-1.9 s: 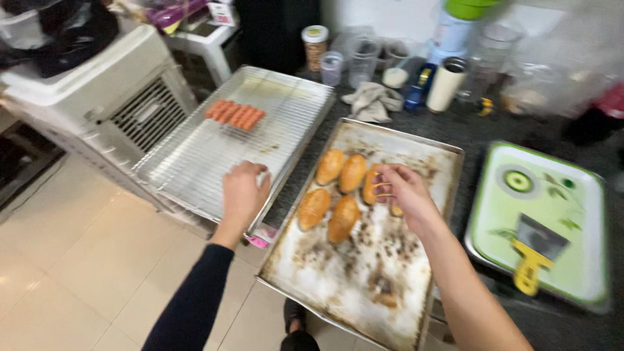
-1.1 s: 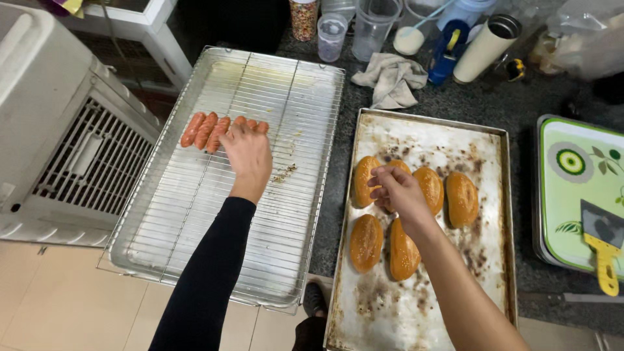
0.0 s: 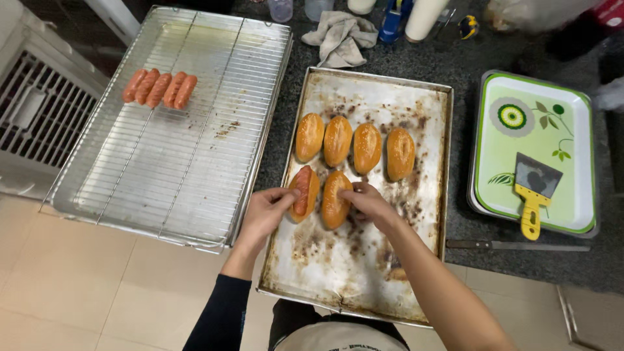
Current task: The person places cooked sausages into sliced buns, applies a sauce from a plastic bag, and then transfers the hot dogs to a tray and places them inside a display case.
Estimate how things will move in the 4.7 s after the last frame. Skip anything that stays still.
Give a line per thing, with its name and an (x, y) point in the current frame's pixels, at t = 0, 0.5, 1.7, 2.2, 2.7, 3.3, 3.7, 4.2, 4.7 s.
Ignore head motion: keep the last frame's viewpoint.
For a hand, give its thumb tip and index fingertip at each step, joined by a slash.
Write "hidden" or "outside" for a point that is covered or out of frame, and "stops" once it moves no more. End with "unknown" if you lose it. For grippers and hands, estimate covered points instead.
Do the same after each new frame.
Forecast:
cooked red sausage: (301, 190) (353, 209) (431, 222) (428, 240) (437, 233) stops
cooked red sausage: (185, 92) (185, 92) (185, 92) (185, 92) (185, 92) (185, 92) (195, 83) (251, 146) (227, 166)
golden sesame bun: (335, 200) (358, 210) (432, 228) (426, 243) (429, 233) stops
left hand: (296, 194)/(297, 195) (340, 212)/(344, 208) (402, 214)/(401, 209) (409, 236)/(404, 229) (308, 188)/(308, 180) (182, 78)/(181, 75) (195, 88)/(184, 78) (241, 147)/(248, 153) (214, 169)/(227, 178)
right hand: (341, 192)/(349, 189) (361, 201)/(359, 188) (446, 218)/(442, 207) (435, 237)/(440, 225) (392, 168)/(385, 161) (281, 119)/(281, 120) (313, 135)/(312, 133) (325, 177)/(328, 179) (237, 160)/(239, 163)

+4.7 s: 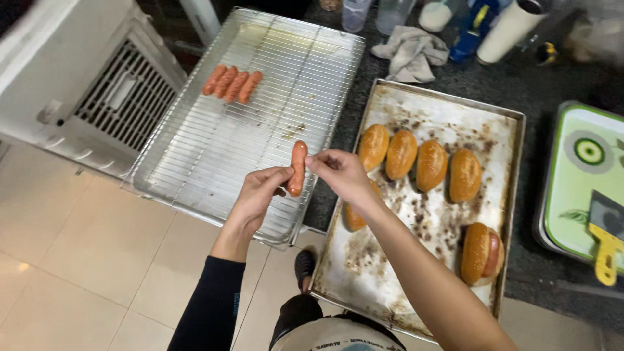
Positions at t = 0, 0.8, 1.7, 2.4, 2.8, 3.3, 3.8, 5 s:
cooked red sausage: (297, 168) (283, 153) (263, 159) (327, 203) (374, 205) (419, 217) (437, 215) (459, 241)
golden sesame bun: (359, 210) (359, 210) (359, 210) (365, 206) (376, 208) (421, 221) (440, 219) (454, 244)
left hand: (288, 170)/(297, 179) (272, 157)/(284, 162) (255, 165)/(265, 167) (322, 209)/(327, 209) (366, 210)/(371, 209) (419, 223)/(414, 215) (448, 229)/(436, 223) (426, 228)/(416, 216)
right hand: (310, 162)/(309, 166) (293, 162)/(296, 162) (317, 180)/(317, 140) (366, 200)/(370, 195) (384, 205)/(382, 189) (430, 219)/(425, 200) (449, 220)/(442, 201) (486, 206)/(488, 201)

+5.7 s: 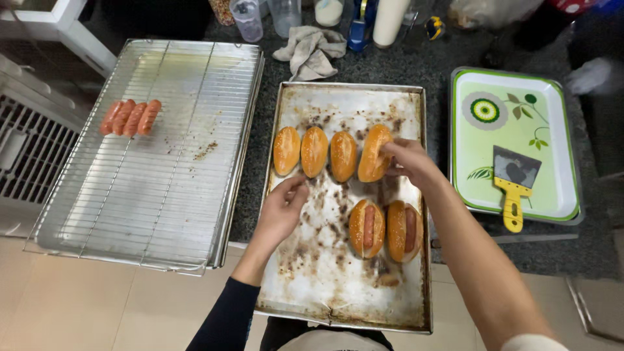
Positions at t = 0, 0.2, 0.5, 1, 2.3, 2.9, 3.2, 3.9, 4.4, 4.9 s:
cooked red sausage: (148, 117) (148, 117) (148, 117) (148, 117) (241, 171) (313, 201) (326, 210) (333, 217) (342, 234) (335, 230)
golden sesame bun: (375, 152) (347, 159) (268, 164) (188, 152) (245, 174) (313, 213) (329, 216) (334, 221) (341, 234) (335, 231)
left hand: (306, 189)/(304, 178) (321, 171)/(311, 148) (265, 176)/(252, 144) (123, 138)/(117, 129) (228, 175)/(234, 171) (310, 214)/(303, 209) (326, 223)/(312, 212) (312, 219)/(317, 210) (329, 232)/(328, 231) (300, 213)/(296, 202)
right hand: (382, 145)/(388, 141) (356, 156)/(358, 143) (280, 167)/(286, 148) (198, 144)/(207, 141) (254, 171)/(266, 155) (324, 212)/(328, 192) (339, 217)/(343, 196) (345, 205)/(350, 191) (348, 228)/(357, 211) (356, 147)/(367, 141)

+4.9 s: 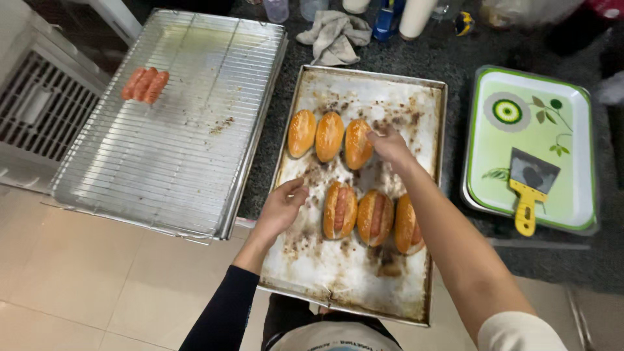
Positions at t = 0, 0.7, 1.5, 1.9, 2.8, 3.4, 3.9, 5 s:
cooked red sausage: (156, 87) (156, 87) (156, 87) (165, 92) (236, 144) (265, 151) (252, 153) (233, 161)
golden sesame bun: (358, 143) (336, 151) (204, 128) (219, 129) (296, 180) (283, 204) stops
left hand: (306, 189)/(303, 180) (311, 158)/(301, 135) (126, 93)/(125, 92) (140, 94)/(143, 85) (209, 143)/(220, 149) (249, 156)/(257, 156) (236, 157)/(245, 163) (215, 165)/(227, 169)
right hand: (366, 134)/(378, 130) (336, 145)/(348, 139) (194, 116)/(206, 116) (208, 116)/(221, 118) (290, 173)/(307, 161) (257, 157)/(268, 154) (258, 146)/(263, 146) (273, 153)/(287, 161)

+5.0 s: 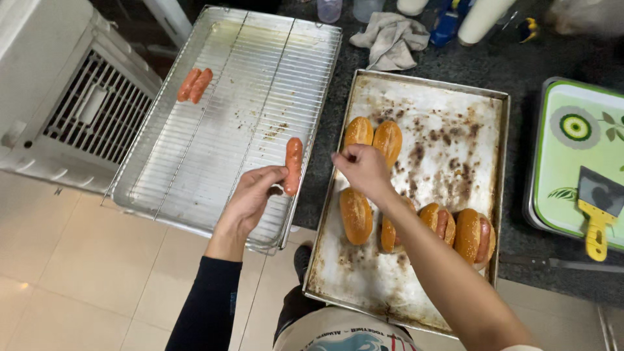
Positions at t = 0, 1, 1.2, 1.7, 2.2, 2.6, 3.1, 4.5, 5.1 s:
cooked red sausage: (293, 166) (322, 205) (337, 197) (348, 191) (358, 184) (352, 192) (361, 226) stops
cooked red sausage: (200, 86) (200, 86) (200, 86) (200, 86) (200, 86) (200, 86) (200, 86) (200, 86) (182, 83)
golden sesame bun: (356, 215) (338, 199) (334, 200) (353, 197) (360, 187) (350, 194) (353, 227) stops
golden sesame bun: (386, 142) (386, 142) (386, 142) (386, 142) (386, 142) (386, 142) (386, 142) (266, 148) (251, 130)
left hand: (282, 170)/(291, 174) (312, 209)/(317, 208) (328, 204)/(331, 198) (350, 199)/(339, 195) (343, 194)/(338, 177) (332, 196)/(330, 189) (342, 212)/(328, 196) (255, 150)/(245, 115) (175, 87)/(168, 90)
right hand: (333, 159)/(344, 167) (339, 191)/(348, 172) (344, 190)/(348, 170) (362, 192)/(364, 172) (371, 178)/(376, 162) (360, 186)/(366, 176) (377, 177)/(377, 172) (278, 145)/(283, 135) (253, 122)/(264, 121)

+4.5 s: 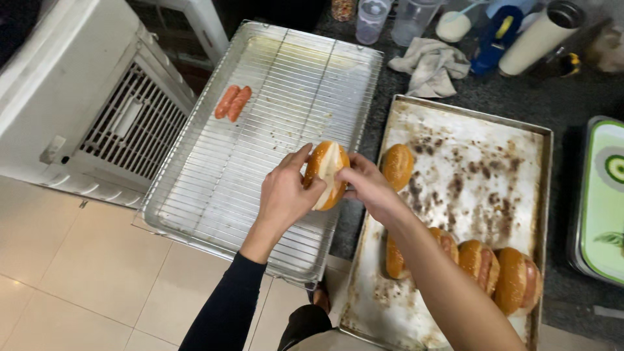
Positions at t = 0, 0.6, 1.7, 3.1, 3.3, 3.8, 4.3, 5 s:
cooked red sausage: (239, 103) (224, 99) (298, 129) (501, 223) (512, 219) (517, 223) (503, 224) (503, 224)
golden sesame bun: (327, 175) (304, 154) (343, 166) (499, 227) (510, 223) (512, 224) (496, 224) (496, 224)
left hand: (322, 179)/(310, 142) (221, 104)/(213, 106) (286, 129)/(297, 136) (496, 219)/(488, 205) (494, 207)/(485, 198) (508, 211)/(491, 205) (456, 193)/(442, 184) (274, 133)/(269, 130)
right hand: (337, 172)/(336, 160) (309, 146)/(314, 144) (352, 159)/(351, 155) (522, 222)/(510, 207) (529, 216)/(521, 208) (532, 226)/(520, 214) (509, 182)/(507, 189) (351, 131)/(351, 129)

